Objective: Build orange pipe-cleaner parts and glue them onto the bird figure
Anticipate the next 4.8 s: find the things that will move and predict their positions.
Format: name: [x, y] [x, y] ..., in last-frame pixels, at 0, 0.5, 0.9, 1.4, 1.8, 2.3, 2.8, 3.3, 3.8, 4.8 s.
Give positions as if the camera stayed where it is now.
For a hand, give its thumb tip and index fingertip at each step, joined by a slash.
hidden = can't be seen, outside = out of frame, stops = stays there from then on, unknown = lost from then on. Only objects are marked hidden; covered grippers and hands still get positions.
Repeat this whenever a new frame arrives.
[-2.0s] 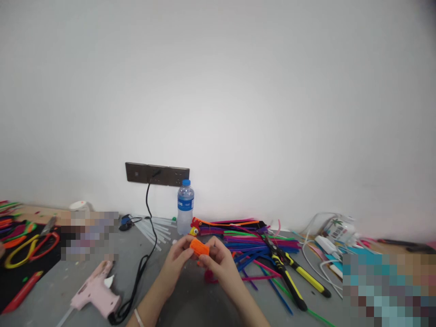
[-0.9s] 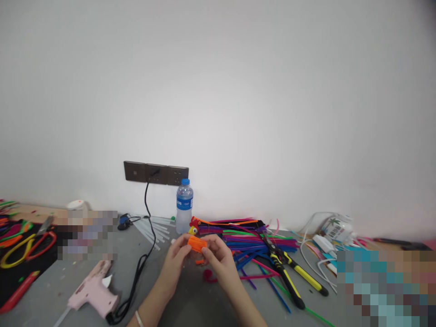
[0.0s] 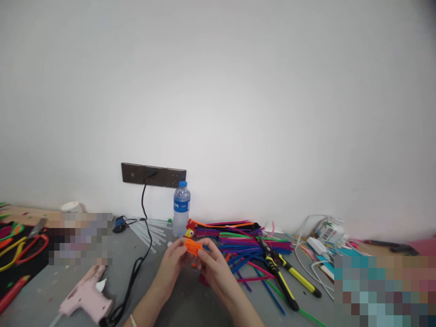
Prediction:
orange pipe-cleaner coil body: [193, 247] [193, 247] [193, 247] [192, 246] [192, 246] [193, 248] [193, 248] [195, 246] [202, 245] [191, 250]
left hand: [191, 247]/[193, 248] [191, 247]/[191, 249] [190, 247]/[192, 249] [190, 247]/[191, 249] [190, 246]/[192, 249] [190, 246]/[193, 248] [191, 247]/[192, 248] [191, 247]/[194, 246] [197, 262]/[196, 237] [193, 253]/[191, 248]
right hand: [199, 251]/[198, 247] [200, 250]/[199, 246] [199, 250]/[199, 247] [199, 250]/[198, 247] [199, 251]/[198, 248] [200, 253]/[199, 248] [200, 253]/[199, 248] [202, 248]/[199, 246] [208, 243]/[208, 243] [207, 246]/[206, 244]

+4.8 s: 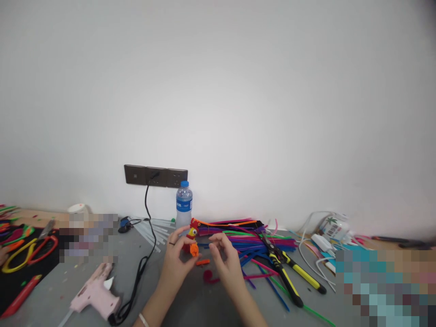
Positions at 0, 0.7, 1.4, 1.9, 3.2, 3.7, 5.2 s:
small orange pipe-cleaner piece: [203, 263] [202, 262] [205, 244] [201, 250] stops
right hand: [210, 245]/[209, 243] [208, 261]/[201, 263] [207, 244]/[207, 248] [203, 250]/[203, 253] [208, 250]/[205, 253] stops

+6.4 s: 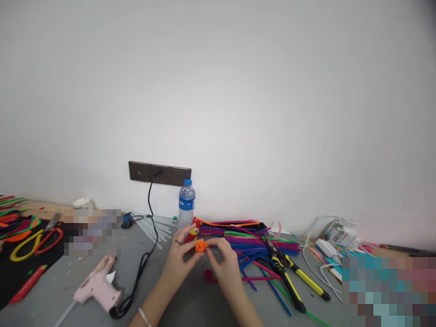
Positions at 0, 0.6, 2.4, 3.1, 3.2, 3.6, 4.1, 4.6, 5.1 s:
orange pipe-cleaner coil body: [200, 245] [196, 243] hidden [186, 230] [185, 231] [182, 231] stops
small orange pipe-cleaner piece: [205, 245] [213, 238] [204, 261] stops
pink hot glue gun: [97, 284] [97, 284] [181, 221] [214, 231] stops
left hand: [199, 249]/[204, 240] [198, 246]/[200, 240] [187, 233]/[185, 231] [187, 233]/[184, 229] [187, 233]/[184, 229] [186, 233]/[184, 230] [186, 234]/[185, 228] [186, 233]/[184, 228] [184, 231]/[181, 227]
right hand: [210, 249]/[206, 248] [215, 240]/[214, 242] [169, 245]/[162, 239] [214, 239]/[206, 243] [212, 240]/[206, 244] [210, 240]/[204, 248] [210, 241]/[205, 251] [210, 241]/[206, 252] [210, 241]/[208, 252]

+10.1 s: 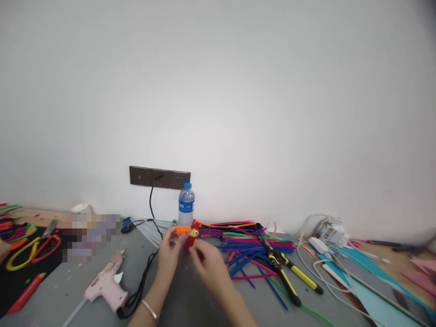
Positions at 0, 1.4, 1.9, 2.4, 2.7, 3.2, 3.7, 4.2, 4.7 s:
orange pipe-cleaner coil body: [183, 231] [197, 245] stops
left hand: [184, 233]/[182, 229] [197, 247]/[197, 242] [198, 247]/[198, 242] [198, 247]/[198, 243] [197, 246]/[196, 242] [198, 248]/[199, 242] [198, 249]/[199, 243] [193, 245]/[193, 241] [195, 246]/[196, 243]
right hand: [192, 253]/[189, 262] [206, 243]/[207, 251] [206, 243]/[208, 251] [206, 243]/[207, 249] [205, 243]/[207, 249] [204, 244]/[207, 251] [204, 245]/[207, 251] [206, 244]/[209, 249] [204, 246]/[205, 252]

